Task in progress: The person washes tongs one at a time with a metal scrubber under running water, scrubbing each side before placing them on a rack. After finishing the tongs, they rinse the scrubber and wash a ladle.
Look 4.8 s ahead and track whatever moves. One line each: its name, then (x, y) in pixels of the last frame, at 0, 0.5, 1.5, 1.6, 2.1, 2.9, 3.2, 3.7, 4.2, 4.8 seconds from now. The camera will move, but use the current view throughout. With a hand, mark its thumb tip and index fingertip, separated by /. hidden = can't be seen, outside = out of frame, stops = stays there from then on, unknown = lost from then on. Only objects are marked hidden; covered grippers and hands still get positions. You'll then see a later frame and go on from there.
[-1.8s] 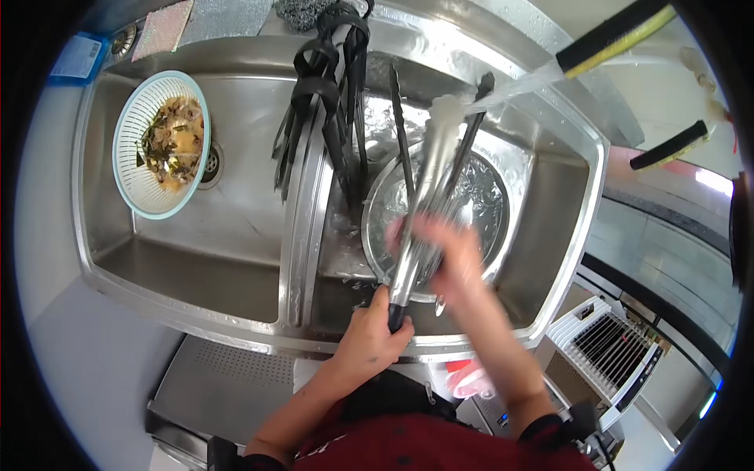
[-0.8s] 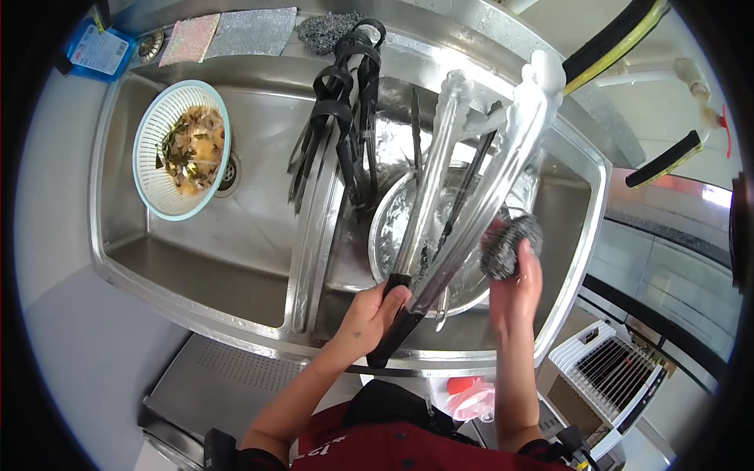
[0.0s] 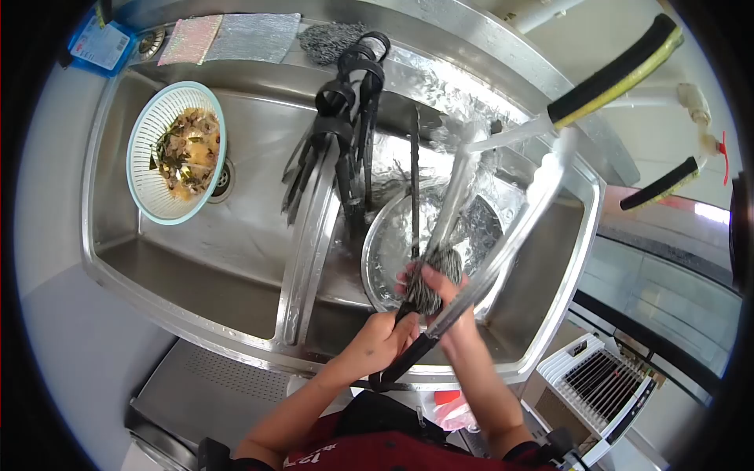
metal tongs with black handle: (454, 271) (443, 293) (433, 294) (440, 307) (446, 294) (423, 307) (415, 298) (409, 294) (416, 302) (408, 302)
steel wool scrubber with white loop: (434, 277) (456, 199) (440, 257) (467, 189) (448, 272) (574, 209) (468, 301) (443, 302) (486, 196) (454, 243)
left hand: (416, 315)/(411, 336) (415, 341)/(412, 358) (414, 344)/(408, 365) (417, 355)/(408, 374) (421, 338)/(414, 361) (385, 368)/(369, 369) (410, 367)/(387, 368) (405, 357)/(388, 326) (412, 375)/(396, 344) (405, 369)/(390, 340)
right hand: (427, 265)/(418, 256) (466, 177)/(451, 179) (431, 254)/(425, 248) (470, 189)/(458, 193) (441, 250)/(433, 252) (582, 195)/(569, 187) (474, 301)/(480, 277) (430, 292)/(436, 276) (478, 179)/(467, 177) (445, 222)/(428, 217)

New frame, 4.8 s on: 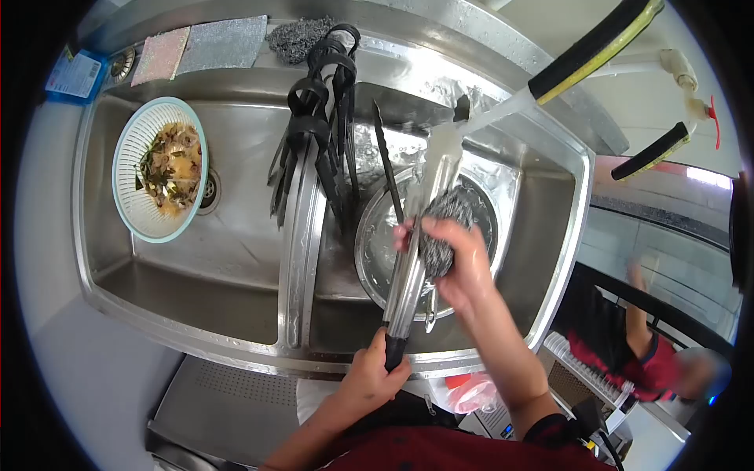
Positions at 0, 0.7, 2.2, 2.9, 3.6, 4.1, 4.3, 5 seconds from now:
metal tongs with black handle: (405, 292) (403, 291) (524, 194) (450, 180) (300, 209) (314, 210) stops
steel wool scrubber with white loop: (444, 230) (436, 248) hidden hidden (464, 268) (464, 252) (487, 255) (447, 261)
left hand: (410, 360)/(392, 332) (403, 355)/(390, 332) (455, 86)/(463, 103) (490, 126)/(486, 100) (302, 177)/(280, 163) (368, 251)/(359, 222) (417, 259)/(401, 239) (441, 253)/(436, 250)
right hand: (433, 210)/(416, 206) (421, 233)/(405, 229) (568, 250)/(582, 253) (508, 250)/(530, 244) (471, 283)/(477, 271) (459, 261)/(475, 234) (489, 268)/(492, 239) (459, 262)/(459, 248)

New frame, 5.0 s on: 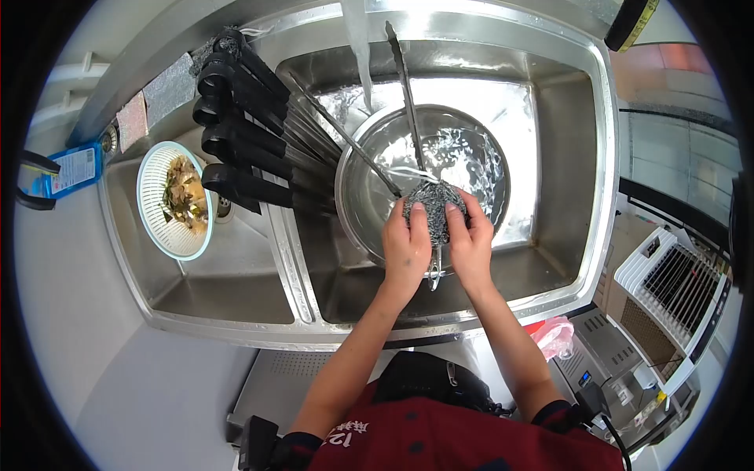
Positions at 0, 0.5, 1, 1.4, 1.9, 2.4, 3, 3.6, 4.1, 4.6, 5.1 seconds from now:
metal tongs with black handle: (404, 174) (404, 174) (404, 174) (385, 195) (397, 220) (387, 214) (412, 227) (417, 229) (407, 231) (409, 232) (402, 236)
steel wool scrubber with white loop: (434, 208) (442, 200) (446, 207) (471, 199) (449, 204) (423, 222) (412, 206) (406, 201) (405, 224) (391, 226) (393, 168)
left hand: (421, 201)/(421, 198) (432, 205)/(426, 194) (407, 188)/(401, 179) (376, 196)/(381, 187) (381, 239)/(395, 222) (389, 244)/(396, 252) (401, 255)/(411, 276) (388, 270)/(393, 277) (385, 275)/(390, 282) (388, 276)/(393, 283) (383, 278)/(387, 287)
right hand: (449, 206)/(450, 190) (463, 187)/(444, 178) (480, 180)/(441, 180) (495, 185)/(463, 180) (483, 206)/(477, 193) (428, 235)/(424, 191) (414, 210)/(414, 178) (411, 199)/(386, 174) (402, 222)/(399, 216) (382, 222)/(377, 214) (381, 144)/(378, 150)

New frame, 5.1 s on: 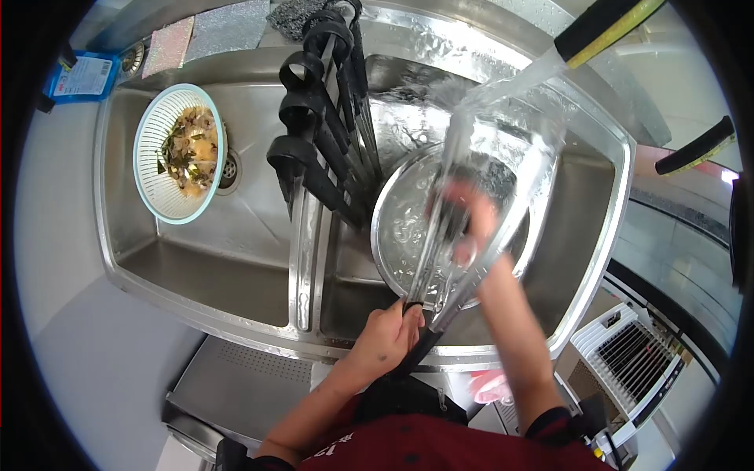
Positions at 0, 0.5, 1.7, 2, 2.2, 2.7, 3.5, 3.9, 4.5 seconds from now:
metal tongs with black handle: (450, 273) (452, 277) (435, 275) (419, 259) (439, 249) (439, 265) (426, 252) (415, 246) (421, 261)
steel wool scrubber with white loop: (455, 206) (467, 153) (439, 246) (586, 176) (558, 257) (521, 137) (491, 179) (459, 232) (496, 147)
left hand: (422, 308)/(417, 316) (418, 311)/(413, 325) (408, 318)/(407, 328) (388, 322)/(384, 324) (418, 324)/(403, 321) (437, 345)/(432, 315) (426, 326)/(414, 294) (425, 320)/(413, 291) (423, 338)/(409, 303)
right hand: (452, 181)/(440, 183) (463, 144)/(446, 155) (427, 224)/(422, 213) (605, 158)/(591, 149) (567, 256)/(556, 237) (520, 106)/(505, 117) (480, 166)/(471, 165) (450, 197)/(459, 180) (492, 122)/(478, 132)

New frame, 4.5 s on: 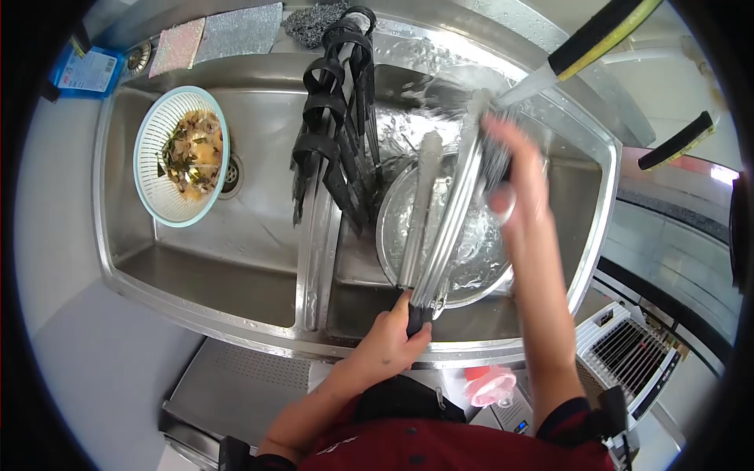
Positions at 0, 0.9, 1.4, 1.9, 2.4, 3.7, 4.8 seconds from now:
metal tongs with black handle: (426, 257) (441, 237) (449, 231) (454, 250) (472, 262) (458, 277) (435, 233)
steel wool scrubber with white loop: (495, 150) (508, 218) (461, 227) (459, 184) (474, 147) (583, 218) (474, 207)
left hand: (431, 329)/(415, 298) (415, 286)/(417, 296) (431, 275)/(434, 290) (426, 294)/(425, 309) (436, 308)/(433, 331) (420, 323)/(407, 326) (444, 299)/(425, 274)
right hand: (492, 127)/(478, 137) (535, 212)/(521, 200) (475, 234)/(474, 211) (449, 165)/(439, 168) (474, 129)/(466, 130) (606, 209)/(595, 204) (475, 187)/(472, 175)

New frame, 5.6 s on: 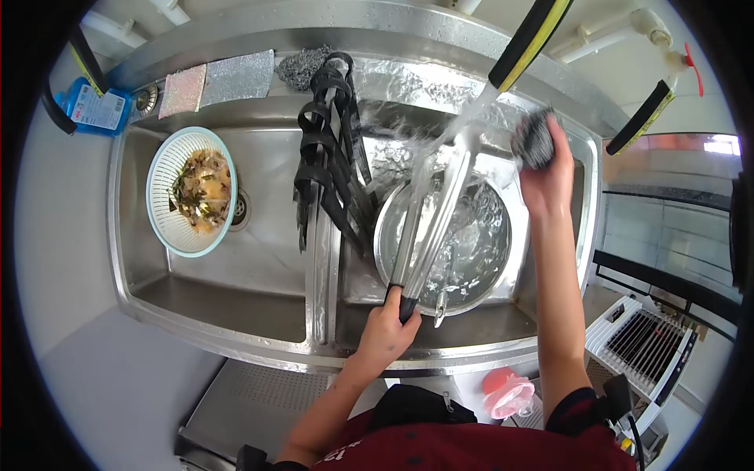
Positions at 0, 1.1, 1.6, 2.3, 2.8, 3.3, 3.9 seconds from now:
metal tongs with black handle: (415, 253) (469, 315) (469, 315) (407, 249) (514, 252) (547, 187) (491, 447)
steel wool scrubber with white loop: (535, 139) (643, 40) outside outside stops

